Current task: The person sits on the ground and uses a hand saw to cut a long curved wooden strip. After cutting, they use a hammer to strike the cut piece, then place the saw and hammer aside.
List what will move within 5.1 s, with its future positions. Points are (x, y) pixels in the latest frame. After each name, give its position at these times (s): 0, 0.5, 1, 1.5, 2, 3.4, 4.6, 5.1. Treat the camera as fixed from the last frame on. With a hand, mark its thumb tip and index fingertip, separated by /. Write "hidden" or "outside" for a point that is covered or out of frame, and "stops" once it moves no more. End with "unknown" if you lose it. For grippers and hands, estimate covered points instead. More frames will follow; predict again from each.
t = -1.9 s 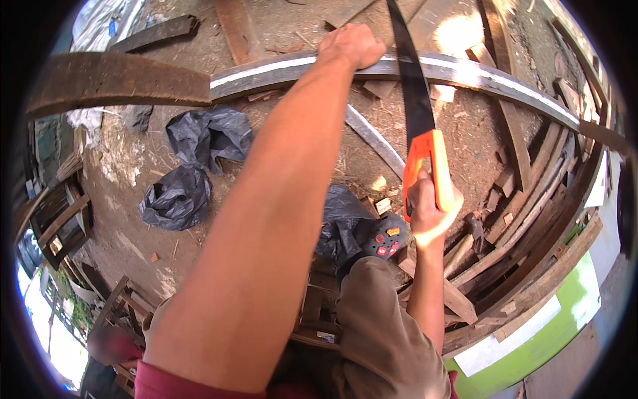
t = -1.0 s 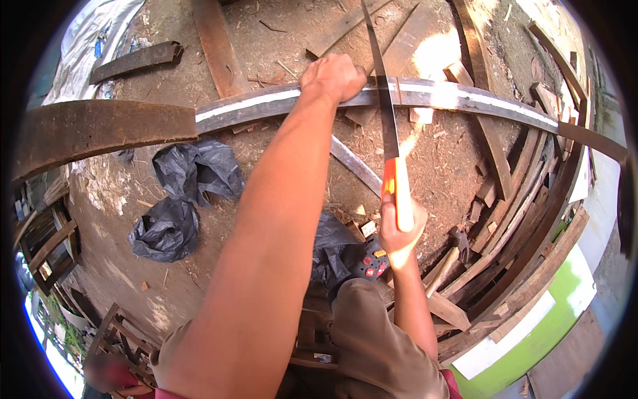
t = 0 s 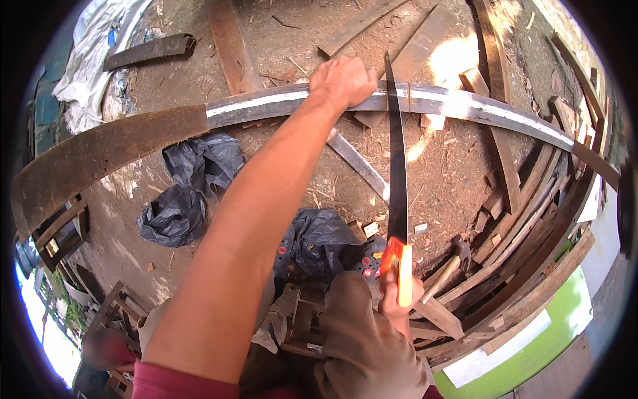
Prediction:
hand saw with orange handle: (399, 195) (414, 195) (464, 206) (434, 191) (432, 186) (392, 200) (400, 182) (396, 217)
long curved wooden frame with white stripe: (419, 99) (412, 92) (407, 92) (408, 96) (407, 95) (412, 94) (413, 93) (420, 96)
left hand: (360, 75)/(344, 90) (358, 73)/(342, 83) (354, 59)/(339, 69) (355, 56)/(338, 71) (338, 66)/(323, 78) (344, 68)/(326, 80) (333, 69)/(322, 88) (336, 69)/(324, 85)
right hand: (388, 252)/(385, 260) (407, 266)/(400, 280) (449, 283)/(442, 293) (418, 264)/(415, 257) (413, 261)/(412, 256) (382, 265)/(385, 255) (391, 251)/(389, 250) (387, 276)/(389, 265)

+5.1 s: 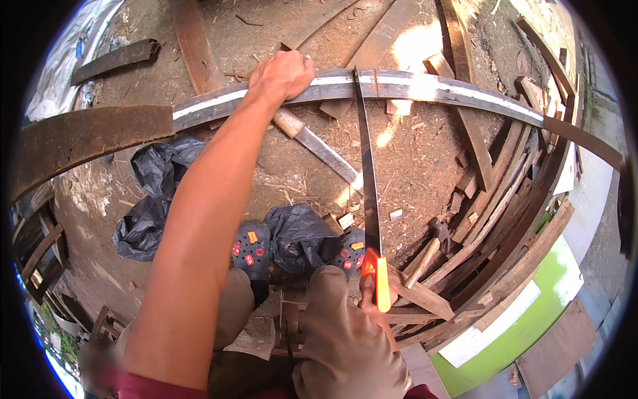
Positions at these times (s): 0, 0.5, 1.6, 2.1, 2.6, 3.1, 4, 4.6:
hand saw with orange handle: (371, 204) (375, 171) (374, 172) (372, 205) (366, 177) (359, 130) (356, 96) (372, 196)
long curved wooden frame with white stripe: (387, 84) (385, 85) (381, 85) (381, 86) (376, 87) (372, 85) (377, 85) (383, 86)
right hand: (369, 264)/(370, 253) (369, 225)/(364, 223) (374, 242)/(369, 240) (374, 267)/(373, 258) (365, 251)/(364, 249) (363, 204)/(359, 214) (354, 183)/(352, 187) (369, 242)/(367, 235)

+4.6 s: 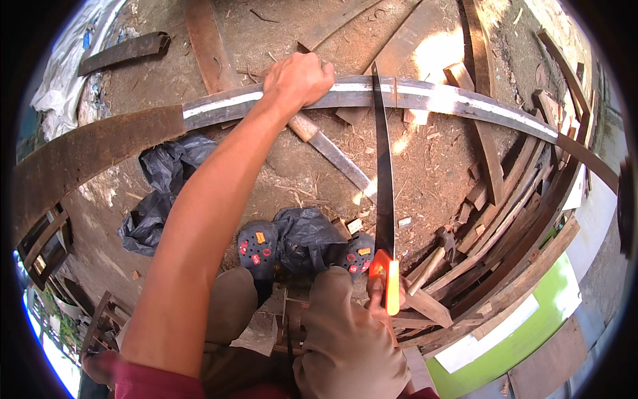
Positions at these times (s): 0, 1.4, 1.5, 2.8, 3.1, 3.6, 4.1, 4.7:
hand saw with orange handle: (385, 204) (417, 214) (417, 212) (417, 202) (416, 201) (421, 206) (439, 213) (455, 220)
long curved wooden frame with white stripe: (404, 93) (403, 98) (401, 96) (402, 90) (399, 87) (399, 78) (398, 129) (420, 196)
left hand: (321, 67)/(303, 80) (336, 117)/(323, 74) (338, 117)/(323, 73) (354, 100)/(335, 80) (349, 86)/(326, 68) (338, 95)/(325, 63) (323, 149)/(314, 124) (172, 49)/(152, 7)
right hand: (378, 250)/(377, 243) (381, 272)/(393, 273) (380, 273)/(393, 273) (372, 275)/(386, 264) (371, 274)/(384, 264) (379, 281)/(391, 270) (405, 271)/(417, 271) (445, 261)/(453, 253)

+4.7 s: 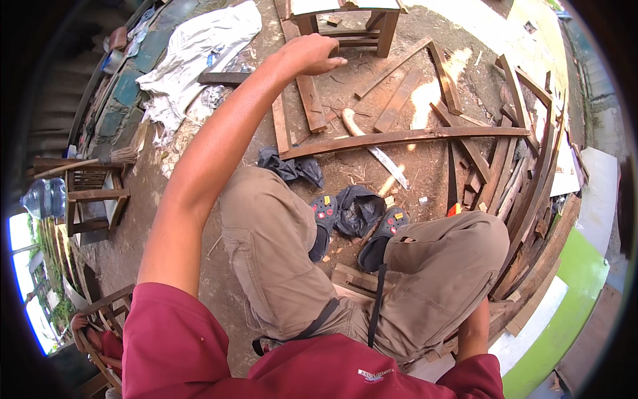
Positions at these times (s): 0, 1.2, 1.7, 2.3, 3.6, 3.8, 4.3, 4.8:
hand saw with orange handle: (454, 190) (560, 228) (542, 189) (502, 205) (438, 155) (439, 164) (474, 184) (464, 177)
long curved wooden frame with white stripe: (404, 136) (404, 136) (404, 136) (404, 136) (393, 147) (397, 146) (404, 147) (402, 147)
left hand: (344, 67)/(330, 57) (368, 147)/(354, 133) (445, 173)/(432, 150) (416, 175)/(403, 148) (375, 154)/(369, 141) stops
right hand: (456, 223)/(461, 218) (571, 242)/(556, 242) (533, 218)/(525, 219) (483, 234)/(486, 230) (452, 202)/(450, 208) (446, 213)/(447, 216) (459, 205)/(462, 203) (448, 212)/(451, 208)

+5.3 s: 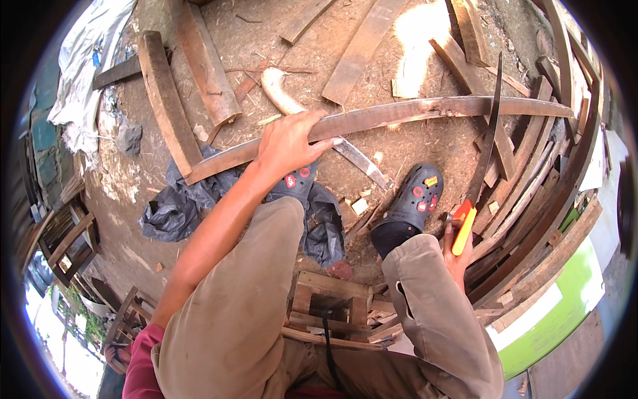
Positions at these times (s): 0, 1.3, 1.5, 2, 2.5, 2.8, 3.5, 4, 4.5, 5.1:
hand saw with orange handle: (483, 165) (513, 225) (508, 217) (488, 173) (501, 209) (494, 209) (494, 165) (498, 174) stops
long curved wooden frame with white stripe: (384, 114) (385, 61) (379, 33) (387, 47) (385, 45) (391, 62) (389, 72) (365, 52) (373, 36) (379, 38)
left hand: (334, 142)/(321, 113) (296, 87)/(277, 60) (306, 54)/(283, 20) (337, 70)/(310, 35) (339, 74)/(303, 51) (338, 102)/(320, 83) (332, 107)/(323, 80) (308, 90)/(286, 71) (293, 68)/(268, 51) (278, 73)/(256, 57)
right hand: (449, 228)/(452, 222) (486, 245)/(488, 241) (478, 250)/(479, 246) (459, 239)/(463, 231) (478, 240)/(480, 234) (474, 238)/(477, 232) (454, 219)/(472, 200) (411, 158)/(416, 140) (421, 157)/(427, 140) (480, 52)/(486, 32)

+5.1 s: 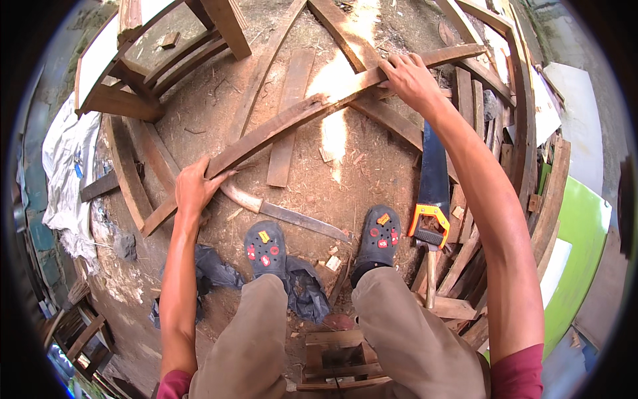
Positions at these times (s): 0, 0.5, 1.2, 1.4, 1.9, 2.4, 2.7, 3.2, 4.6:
long curved wooden frame with white stripe: (299, 114) (311, 142) (292, 156) (291, 158) (292, 156) (292, 156) (274, 161) (271, 167) (271, 167)
machete with wooden handle: (279, 212) (279, 212) (279, 212) (279, 212) (277, 207) (290, 237) (304, 246) (287, 250) (180, 154)
left hand: (230, 172)/(210, 163) (236, 191)/(222, 175) (253, 191)/(233, 176) (255, 189)/(232, 178) (254, 188)/(232, 177) (241, 183)/(231, 176) (230, 204)/(217, 192) (231, 215)/(242, 203) (126, 148)/(166, 108)
right hand: (386, 83)/(385, 61) (400, 120)/(397, 99) (328, 214)/(329, 199) (314, 223)/(313, 202) (294, 220)/(295, 204) (299, 245)/(306, 241) (327, 261)/(329, 256) (318, 264)/(317, 258) (360, 210)/(361, 199)

